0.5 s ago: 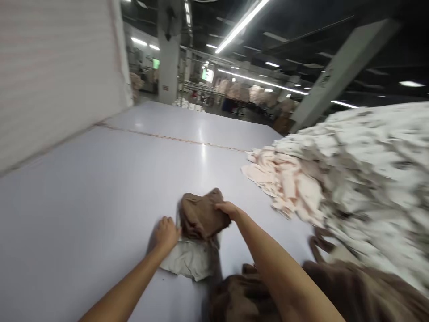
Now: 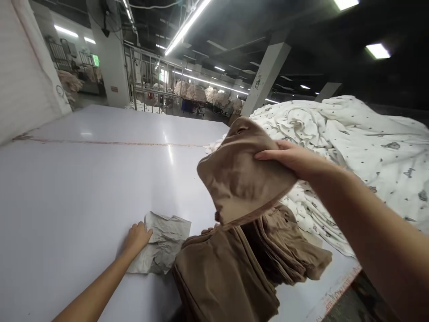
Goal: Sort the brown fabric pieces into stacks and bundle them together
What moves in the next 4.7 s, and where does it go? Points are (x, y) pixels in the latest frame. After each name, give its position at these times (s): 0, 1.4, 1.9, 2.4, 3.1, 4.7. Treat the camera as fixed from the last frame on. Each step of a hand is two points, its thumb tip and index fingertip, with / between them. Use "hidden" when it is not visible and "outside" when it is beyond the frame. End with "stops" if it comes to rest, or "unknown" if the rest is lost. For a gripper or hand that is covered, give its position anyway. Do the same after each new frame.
brown fabric piece: (244, 172) (261, 293) (245, 275) stops
crumpled white paper sheet: (161, 242) (161, 242) (158, 252) (117, 241) (297, 253) (280, 257)
left hand: (154, 227)/(149, 227) (188, 264)/(184, 258) (144, 259)/(137, 257) (149, 232)/(143, 236) (363, 321)/outside (313, 284)/(297, 243)
right hand: (255, 155)/(250, 154) (274, 265)/(260, 238) unknown

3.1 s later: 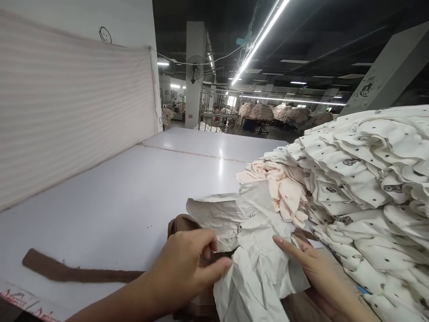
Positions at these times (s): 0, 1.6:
crumpled white paper sheet: (249, 250) (257, 273)
left hand: (228, 267)/(212, 266) (275, 308)/(280, 265)
right hand: (275, 236)/(269, 236) (323, 298)/(326, 304)

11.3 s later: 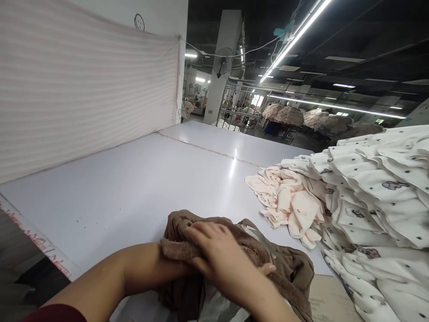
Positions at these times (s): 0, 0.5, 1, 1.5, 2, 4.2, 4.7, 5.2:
long brown fabric strip: (182, 250) (223, 256) (228, 253) (227, 283) (231, 272) (265, 273) (287, 273) (247, 210)
stack of brown fabric pieces: (191, 264) (198, 253) stops
right hand: (192, 235)/(197, 217) (279, 232)/(275, 236) (283, 258)/(274, 251) (264, 245)/(263, 252) (281, 251)/(286, 248) unknown

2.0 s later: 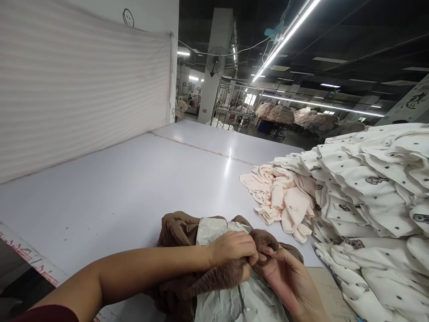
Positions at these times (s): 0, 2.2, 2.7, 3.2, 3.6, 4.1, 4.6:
long brown fabric strip: (228, 274) (261, 273) (282, 272) (243, 211) (252, 245) (242, 234) (238, 231)
left hand: (255, 255)/(249, 263) (246, 229)/(245, 242) (266, 255)/(246, 249) (260, 244)/(255, 251) (258, 240)/(244, 256) (241, 245)/(246, 244) (240, 243)/(237, 238)

